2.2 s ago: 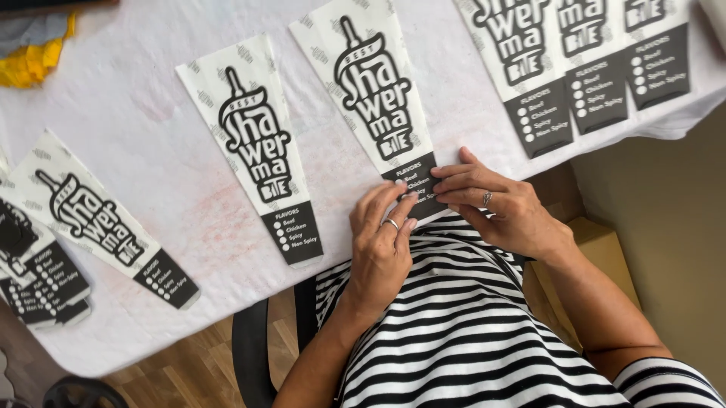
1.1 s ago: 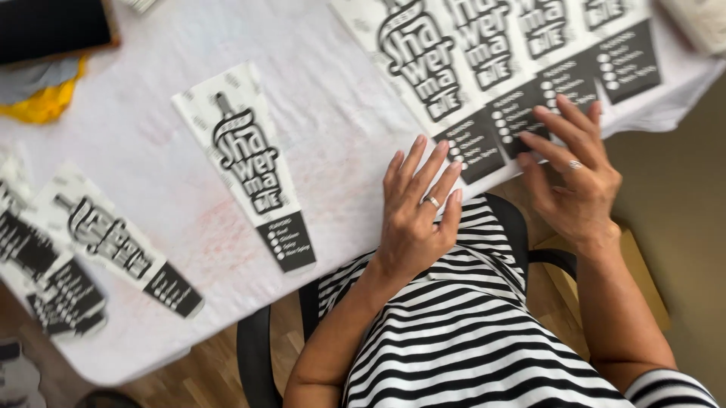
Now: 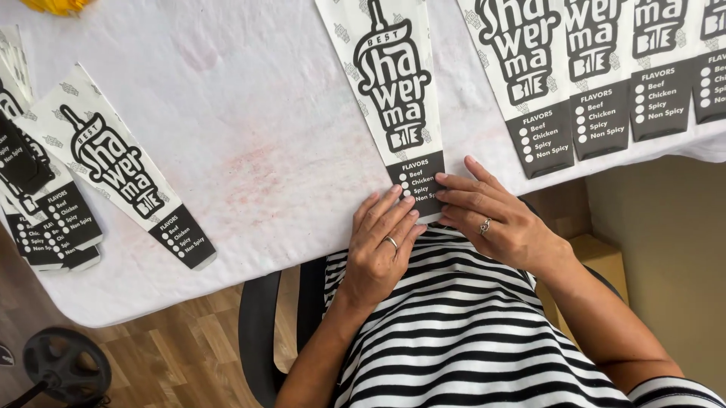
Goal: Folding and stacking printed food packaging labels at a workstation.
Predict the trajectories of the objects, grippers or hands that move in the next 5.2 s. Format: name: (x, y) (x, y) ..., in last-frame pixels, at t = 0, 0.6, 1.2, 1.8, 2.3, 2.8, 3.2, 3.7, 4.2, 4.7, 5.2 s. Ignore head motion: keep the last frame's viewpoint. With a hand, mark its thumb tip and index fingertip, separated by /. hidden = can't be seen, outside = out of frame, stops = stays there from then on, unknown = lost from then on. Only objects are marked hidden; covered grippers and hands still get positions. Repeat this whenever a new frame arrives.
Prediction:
printed shawarma paper sleeve: (397, 102) (397, 104) (462, 72) (467, 78) stops
printed shawarma paper sleeve: (125, 176) (125, 176) (125, 176) (125, 176) (249, 133) (348, 112) (360, 117) (359, 117) (360, 116) (397, 98) (412, 93)
left hand: (430, 222)/(419, 209) (425, 210)/(416, 200) (478, 194)/(485, 163) (365, 183)/(373, 161) (271, 172)/(245, 145) (401, 230)/(387, 212) (397, 226)/(388, 220) (390, 221)/(387, 219) (399, 220)/(388, 206) (423, 208)/(427, 180) (436, 201)/(445, 172)
right hand: (439, 215)/(440, 211) (436, 205)/(439, 206) (552, 172)/(559, 153) (551, 175)/(556, 161) (498, 180)/(498, 172) (406, 227)/(403, 216) (404, 226)/(408, 223) (398, 218)/(409, 217) (409, 215)/(409, 214) (487, 189)/(488, 168) (481, 190)/(485, 167)

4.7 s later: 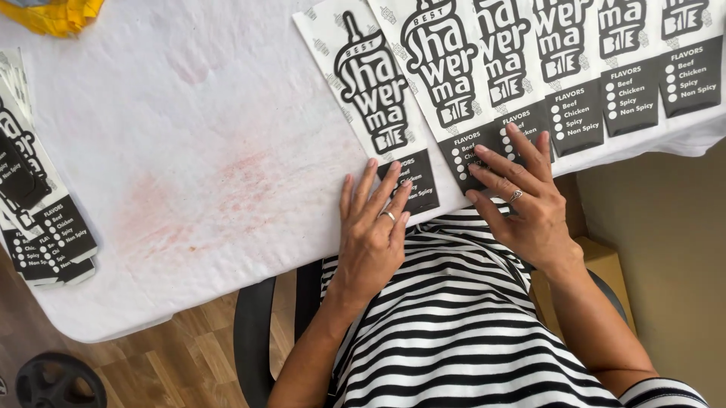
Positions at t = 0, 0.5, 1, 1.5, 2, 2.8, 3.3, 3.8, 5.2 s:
printed shawarma paper sleeve: (378, 104) (391, 99) stops
printed shawarma paper sleeve: hidden hidden hidden (136, 157) (275, 163) (316, 130) (314, 135) (314, 137) (338, 117)
printed shawarma paper sleeve: hidden hidden hidden (45, 144) (134, 128) stops
printed shawarma paper sleeve: hidden hidden hidden (59, 195) (135, 199) stops
printed shawarma paper sleeve: hidden hidden hidden (42, 205) (89, 203) stops
left hand: (408, 208)/(411, 181) (421, 201)/(427, 173) (177, 214)/(167, 186) (157, 209)/(109, 188) (294, 212)/(261, 178) (334, 225)/(333, 205) (350, 243)/(341, 233) (346, 232)/(338, 228) (370, 219)/(384, 196)
right hand: (468, 187)/(467, 166) (463, 188)/(465, 166) (440, 197)/(437, 187) (425, 194)/(422, 186) (333, 268)/(305, 247) (353, 247)/(343, 229) (354, 240)/(351, 235) (349, 231)/(354, 231) (428, 194)/(422, 174)

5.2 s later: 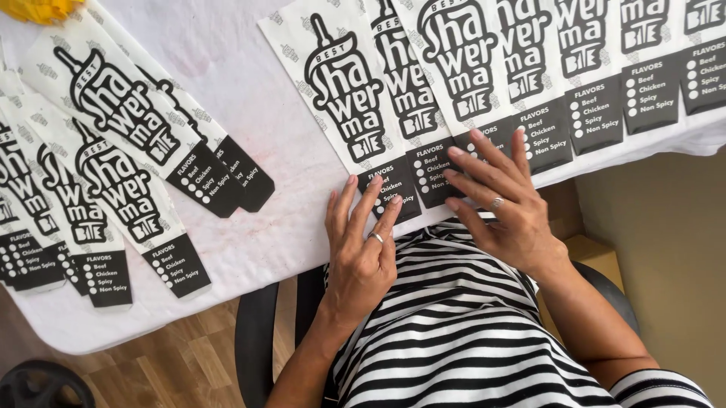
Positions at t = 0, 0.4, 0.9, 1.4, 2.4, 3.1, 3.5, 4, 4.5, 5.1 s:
printed shawarma paper sleeve: (181, 111) (181, 111) (181, 111) (176, 119) (258, 128) (267, 157) (271, 158) (277, 160) (300, 142) (304, 143)
printed shawarma paper sleeve: (130, 116) (130, 116) (119, 130) (126, 128) (207, 134) (179, 145) stops
left hand: (386, 221)/(401, 197) (410, 218)/(419, 193) (237, 194)/(215, 177) (192, 204)/(159, 176) (247, 184)/(230, 158) (329, 260)/(318, 247) (325, 256)/(319, 253) (314, 251)/(318, 241) (331, 242)/(341, 218) (284, 238)/(287, 218)
right hand: (447, 195)/(443, 173) (486, 187)/(480, 171) (409, 203)/(398, 191) (227, 184)/(231, 143) (286, 213)/(271, 201) (335, 269)/(324, 249) (329, 254)/(334, 254) (339, 241)/(331, 245) (394, 219)/(390, 198) (364, 235)/(355, 221)

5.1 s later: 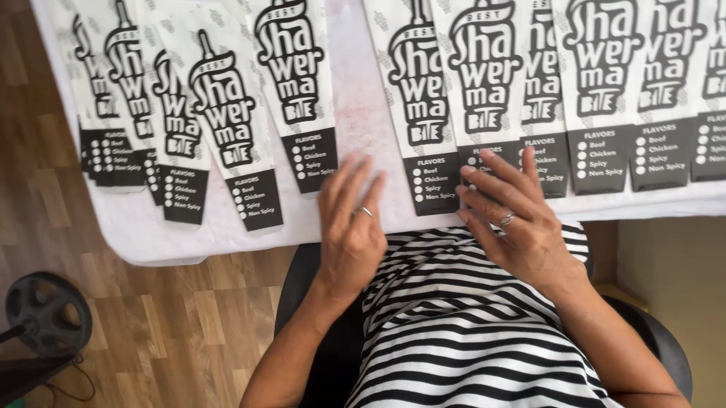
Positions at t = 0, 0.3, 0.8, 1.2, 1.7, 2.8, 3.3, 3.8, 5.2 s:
printed shawarma paper sleeve: (295, 77) (328, 86) (364, 105) (363, 109) (364, 112) stops
printed shawarma paper sleeve: (230, 122) (230, 122) (230, 122) (230, 122) (230, 122) (304, 112) (310, 117) (304, 124) (309, 124)
left hand: (374, 195)/(383, 175) (366, 196)/(369, 167) (397, 219)/(389, 196) (385, 226)/(377, 208) (380, 219)/(377, 212) (347, 196)/(345, 167) (331, 219)/(326, 200) (334, 234)/(326, 217) (249, 199)/(210, 178)
right hand: (455, 210)/(454, 192) (436, 212)/(432, 191) (433, 212)/(429, 193) (392, 225)/(390, 210) (389, 219)/(394, 216) (397, 217)/(382, 207) (395, 215)/(381, 205) (343, 231)/(334, 221) (339, 226)/(323, 212)

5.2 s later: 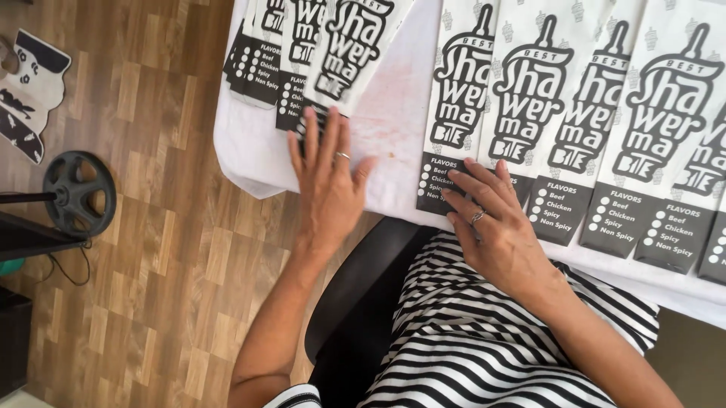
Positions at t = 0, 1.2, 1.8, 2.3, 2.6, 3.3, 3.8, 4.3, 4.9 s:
printed shawarma paper sleeve: (346, 57) (407, 98) stops
printed shawarma paper sleeve: (304, 28) (304, 28) (304, 28) (304, 28) (308, 33) (356, 77) (353, 83) (355, 86) (360, 81)
left hand: (375, 154)/(348, 120) (384, 200)/(386, 182) (384, 185)/(386, 177) (373, 186)/(385, 180) (327, 140)/(311, 107) (340, 188)/(341, 163) (336, 186)/(336, 172) (335, 177)/(332, 168) (299, 114)/(281, 86)
right hand: (448, 212)/(442, 192) (388, 212)/(396, 196) (394, 197)/(399, 195) (394, 196)/(400, 196) (396, 197)/(397, 184) (378, 193)/(376, 180) (340, 190)/(349, 183) (346, 183)/(354, 182) (348, 187)/(350, 184)

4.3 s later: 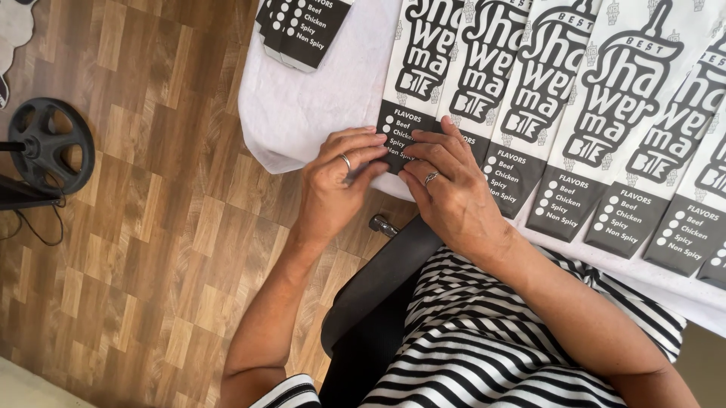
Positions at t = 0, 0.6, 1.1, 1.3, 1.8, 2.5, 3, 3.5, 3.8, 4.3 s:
printed shawarma paper sleeve: (318, 7) outside (372, 37) (366, 36) (363, 38) (367, 36) (376, 30) stops
printed shawarma paper sleeve: hidden hidden outside outside outside outside outside outside (315, 4) (312, 7)
left hand: (389, 159)/(389, 149) (350, 80)/(331, 44) (357, 150)/(355, 121) (343, 157)/(342, 136) (336, 150)/(337, 138) (335, 136)/(333, 130) (313, 60)/(289, 25) (302, 64)/(292, 63) (314, 126)/(306, 105) (282, 124)/(290, 100)
right hand: (401, 167)/(410, 167) (404, 172)/(407, 170) (400, 169)/(402, 158) (400, 168)/(396, 158) (341, 158)/(352, 146) (343, 146)/(354, 142) (354, 146)/(354, 143) (353, 149)/(349, 139) (352, 150)/(346, 136) (313, 135)/(313, 120)

